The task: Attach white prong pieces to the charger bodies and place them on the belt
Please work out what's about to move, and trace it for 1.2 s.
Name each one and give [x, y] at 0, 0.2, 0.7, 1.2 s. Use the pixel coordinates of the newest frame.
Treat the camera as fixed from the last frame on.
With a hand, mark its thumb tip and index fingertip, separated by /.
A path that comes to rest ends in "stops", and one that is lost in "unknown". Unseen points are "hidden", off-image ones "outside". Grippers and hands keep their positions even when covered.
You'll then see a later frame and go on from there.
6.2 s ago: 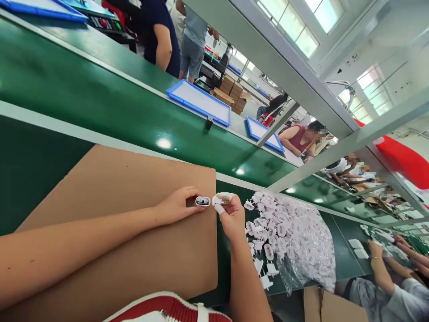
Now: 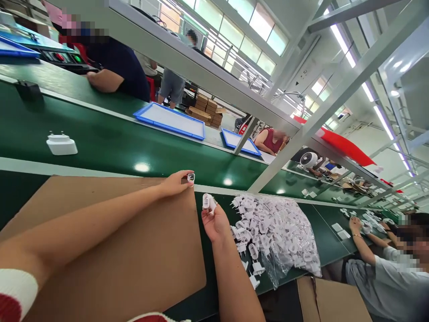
white charger body: [191, 178] [184, 191] [187, 206] [182, 213]
white prong piece: [207, 201] [205, 203] [199, 205] [189, 212]
left hand: [195, 183]/[194, 173] [189, 197]/[190, 185] [192, 214]/[193, 207] [191, 217]/[189, 217]
right hand: [209, 199]/[209, 199] [207, 201]/[208, 198] [195, 206]/[201, 200] [197, 214]/[192, 215]

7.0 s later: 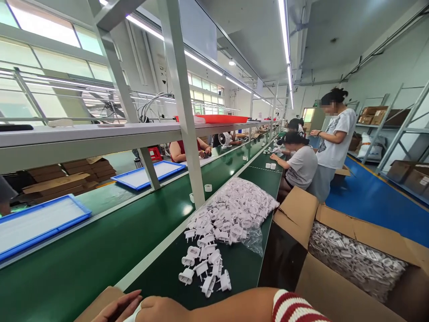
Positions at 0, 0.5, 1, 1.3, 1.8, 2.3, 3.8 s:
white charger body: [192, 198] [192, 198] [192, 198] [192, 198] [192, 198] [143, 237] outside
white prong piece: hidden [141, 321] [143, 309] [144, 301] [155, 286] outside [155, 307]

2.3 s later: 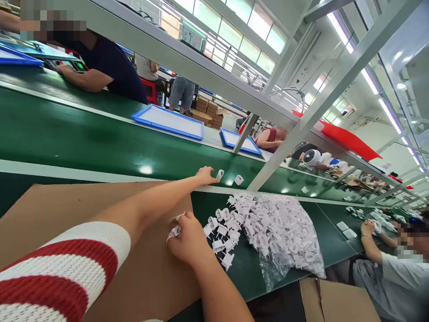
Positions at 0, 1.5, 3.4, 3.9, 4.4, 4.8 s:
white charger body: [220, 174] [112, 214] hidden hidden [102, 152] [102, 152]
white prong piece: [175, 232] [186, 216] hidden hidden [116, 147] [116, 147]
white charger body: [239, 180] [239, 180] [239, 180] [239, 180] [171, 167] [170, 168]
left hand: [218, 180]/[213, 171] [173, 225]/[171, 221] unknown
right hand: [174, 238]/[169, 227] [175, 216]/[172, 209] [193, 240]/[202, 216] [200, 222]/[204, 216] [191, 210]/[195, 203] [191, 207]/[198, 199]

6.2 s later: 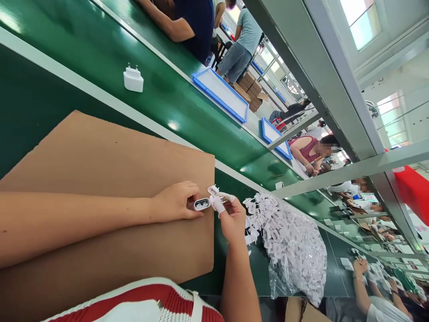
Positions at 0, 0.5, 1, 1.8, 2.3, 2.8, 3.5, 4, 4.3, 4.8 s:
white charger body: [202, 204] [200, 206] [195, 204] [199, 212] [205, 214] [223, 217] [227, 212] [231, 155] [229, 139] [201, 126]
white prong piece: [216, 201] [219, 199] [199, 204] [204, 213] [209, 202] [234, 198] [240, 197] [219, 146] [213, 128] [174, 103]
white charger body: [279, 185] [279, 185] [279, 185] [279, 185] [279, 185] [279, 185] [279, 185] [279, 185] [279, 185] [229, 148]
white prong piece: [213, 191] [213, 191] [213, 191] [213, 191] hidden hidden hidden [212, 194] [224, 194] [229, 197]
left hand: [203, 214]/[194, 205] [201, 222]/[210, 196] [204, 213]/[195, 209] [206, 215]/[200, 209] [211, 212]/[212, 207] [204, 224]/[218, 199] [214, 209]/[215, 192] [208, 148]/[201, 138] [208, 129]/[200, 123] [230, 156]/[224, 155]
right hand: [215, 201]/[215, 194] [218, 199]/[218, 192] [209, 209]/[202, 199] [204, 210]/[202, 202] [199, 219]/[211, 194] [208, 224]/[226, 202] [210, 211]/[222, 191] [213, 201]/[211, 191] [227, 194]/[221, 194] [234, 190]/[230, 192]

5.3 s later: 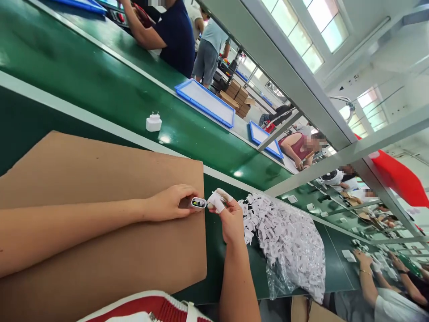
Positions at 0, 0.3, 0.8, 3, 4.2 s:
white charger body: [198, 203] [187, 198] [177, 196] [254, 217] [240, 204]
white prong piece: [214, 199] [210, 200] [197, 202] [210, 189] [201, 182]
left hand: [198, 210]/[197, 202] [199, 208]/[197, 206] [197, 209]/[194, 208] [204, 196]/[201, 194] [202, 195]/[192, 184]
right hand: [214, 200]/[216, 191] [208, 200]/[211, 196] [203, 201]/[198, 196] [193, 210]/[206, 190] [220, 205]/[229, 191]

